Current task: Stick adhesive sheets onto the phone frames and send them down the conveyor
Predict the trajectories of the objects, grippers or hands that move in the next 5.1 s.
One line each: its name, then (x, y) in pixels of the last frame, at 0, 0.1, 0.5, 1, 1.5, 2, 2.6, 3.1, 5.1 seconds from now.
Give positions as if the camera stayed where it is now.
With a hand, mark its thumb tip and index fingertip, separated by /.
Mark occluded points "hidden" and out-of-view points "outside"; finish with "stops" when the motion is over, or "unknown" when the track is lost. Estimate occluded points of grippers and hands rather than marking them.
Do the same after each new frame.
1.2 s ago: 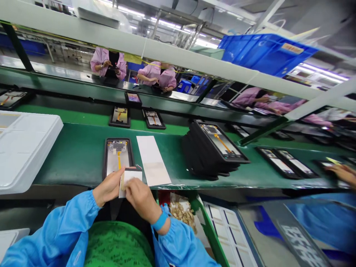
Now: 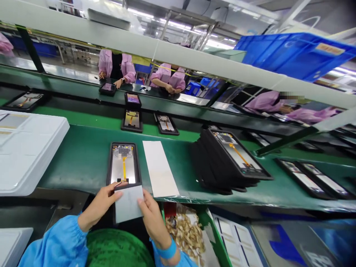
black tablet frame with orange ribbon cable: (123, 165) (123, 165) (123, 165) (123, 165) (123, 165) (123, 165) (123, 165) (123, 167) (133, 118)
black tablet frame with orange ribbon cable: (26, 101) (26, 101) (26, 101) (26, 101) (26, 101) (26, 101) (26, 101) (26, 101) (126, 165)
flat silver adhesive-backed battery: (128, 203) (121, 200) (93, 187) (118, 170) (125, 165) (125, 166) (123, 167) (123, 169) (133, 120)
left hand: (124, 192)/(125, 182) (116, 190)/(119, 183) (92, 178)/(89, 172) (114, 164)/(113, 162) (123, 160)/(120, 158) (123, 160)/(120, 159) (120, 161)/(119, 160) (114, 165)/(109, 157) (118, 163)/(109, 156)
right hand: (140, 197)/(136, 187) (131, 195)/(127, 185) (124, 175)/(123, 163) (129, 152)/(129, 149) (141, 156)/(139, 154) (138, 165)/(134, 163) (131, 174)/(127, 170) (133, 174)/(133, 166) (171, 184)/(169, 176)

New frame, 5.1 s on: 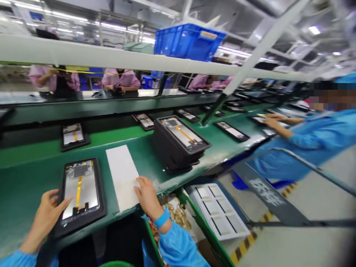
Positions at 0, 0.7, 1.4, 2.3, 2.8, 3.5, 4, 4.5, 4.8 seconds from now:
small strip of tape: hidden (138, 176) (135, 180) (75, 179) (74, 179) (75, 175) hidden hidden hidden
left hand: (69, 195)/(59, 190) (122, 200)/(125, 187) (123, 200)/(125, 186) (83, 203)/(83, 189) (83, 203)/(82, 187) (81, 195)/(79, 181) outside outside outside
right hand: (137, 187)/(133, 179) (138, 177)/(136, 177) (138, 179)/(137, 182) (74, 176)/(76, 171) (76, 175)/(76, 171) (78, 171)/(78, 169) (80, 167)/(84, 163) (81, 195)/(82, 190) (47, 224)/(37, 221)

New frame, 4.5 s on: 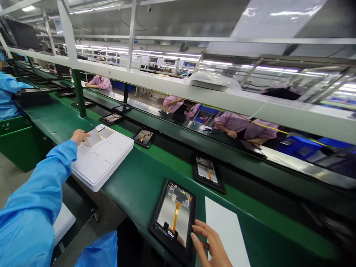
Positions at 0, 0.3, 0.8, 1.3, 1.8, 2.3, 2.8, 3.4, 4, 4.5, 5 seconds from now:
flat silver adhesive-backed battery: (93, 138) (122, 173) (157, 222) (160, 240) (161, 246) (172, 248) (174, 250) outside outside (143, 236) (166, 225)
tan adhesive backing strip: hidden (137, 173) (183, 234) (190, 263) (188, 264) outside hidden hidden hidden hidden hidden
tan adhesive backing strip: hidden (115, 181) (156, 233) (159, 250) (161, 259) (168, 257) (171, 259) outside hidden hidden hidden
left hand: (100, 135)/(89, 134) (125, 166)/(125, 159) (172, 219)/(167, 209) (181, 242)/(177, 229) (181, 249)/(183, 239) (181, 244)/(184, 239) (182, 242)/(185, 231) (190, 251)/outside outside/(206, 265) (148, 216)/(147, 207) (167, 204)/(165, 203)
right hand: (196, 236)/(194, 230) (176, 234)/(173, 223) outside/(183, 254) outside outside outside outside outside outside (175, 235)/(177, 217) (188, 205)/(187, 198)

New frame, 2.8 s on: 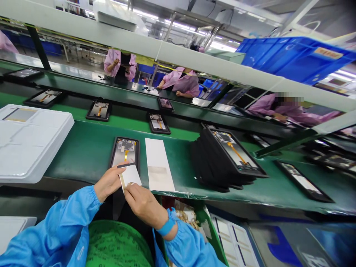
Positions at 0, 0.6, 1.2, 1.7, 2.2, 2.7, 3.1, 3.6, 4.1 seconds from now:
flat silver adhesive-backed battery: (130, 177) (138, 192) (146, 181) (106, 182) (122, 165) (126, 161) stops
tan adhesive backing strip: (122, 182) (186, 197) hidden hidden hidden hidden hidden hidden hidden
left hand: (128, 169)/(131, 162) (134, 171)/(144, 175) (138, 175)/(143, 171) (101, 167)/(101, 163) (117, 152)/(116, 153) (124, 150)/(122, 151) (125, 151)/(122, 151) (123, 151)/(122, 151) (119, 151)/(114, 143)
right hand: (129, 195)/(127, 198) (189, 207)/(187, 205) (150, 200)/(149, 184) (126, 168)/(126, 157) (132, 146)/(133, 142) (144, 151)/(142, 149) (141, 155)/(138, 153) (133, 165)/(129, 161) (134, 166)/(130, 163)

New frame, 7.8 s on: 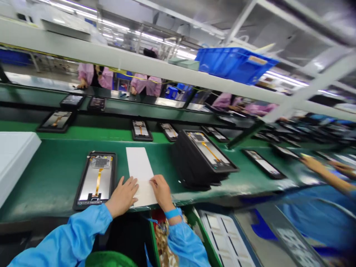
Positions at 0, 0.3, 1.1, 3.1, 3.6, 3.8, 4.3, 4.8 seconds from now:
flat silver adhesive-backed battery: hidden hidden hidden hidden (68, 170) (96, 184) (107, 196) (107, 193)
small strip of tape: (151, 182) (144, 171) (96, 164) hidden hidden hidden hidden hidden
tan adhesive backing strip: hidden hidden hidden hidden (76, 163) (105, 181) (119, 195) (117, 193)
tan adhesive backing strip: hidden hidden hidden hidden (49, 183) (81, 195) (91, 212) (91, 205)
left hand: (136, 199)/(140, 186) (131, 194)/(135, 183) (95, 184)/(99, 173) unknown
right hand: (152, 181)/(150, 182) (147, 170)/(147, 171) (99, 164)/(99, 166) (110, 191)/(107, 189) (108, 189)/(103, 183) (115, 195)/(108, 190) (123, 210)/(120, 215) (130, 202)/(126, 200)

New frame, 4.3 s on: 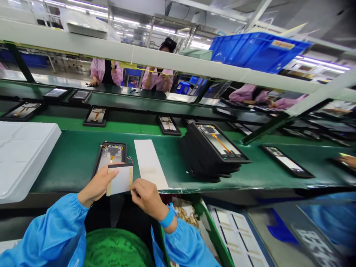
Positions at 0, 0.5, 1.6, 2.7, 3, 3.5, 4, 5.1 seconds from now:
flat silver adhesive-backed battery: (120, 179) (118, 177) (127, 181) (148, 197) (131, 178) (97, 181) (104, 169) (110, 165)
tan adhesive backing strip: (108, 187) (108, 183) (117, 185) hidden hidden hidden hidden hidden
left hand: (121, 170)/(125, 164) (119, 166)/(121, 163) (124, 169)/(128, 166) (148, 183)/(149, 181) (124, 177)/(127, 171) (87, 172)/(90, 171) (98, 159)/(99, 158) (108, 157)/(108, 155)
right hand: (134, 189)/(132, 194) (141, 183)/(137, 181) (123, 198)/(118, 197) (154, 212)/(163, 196) (135, 195)/(134, 184) (115, 175)/(116, 161) (119, 150)/(117, 148) (124, 159)/(122, 157)

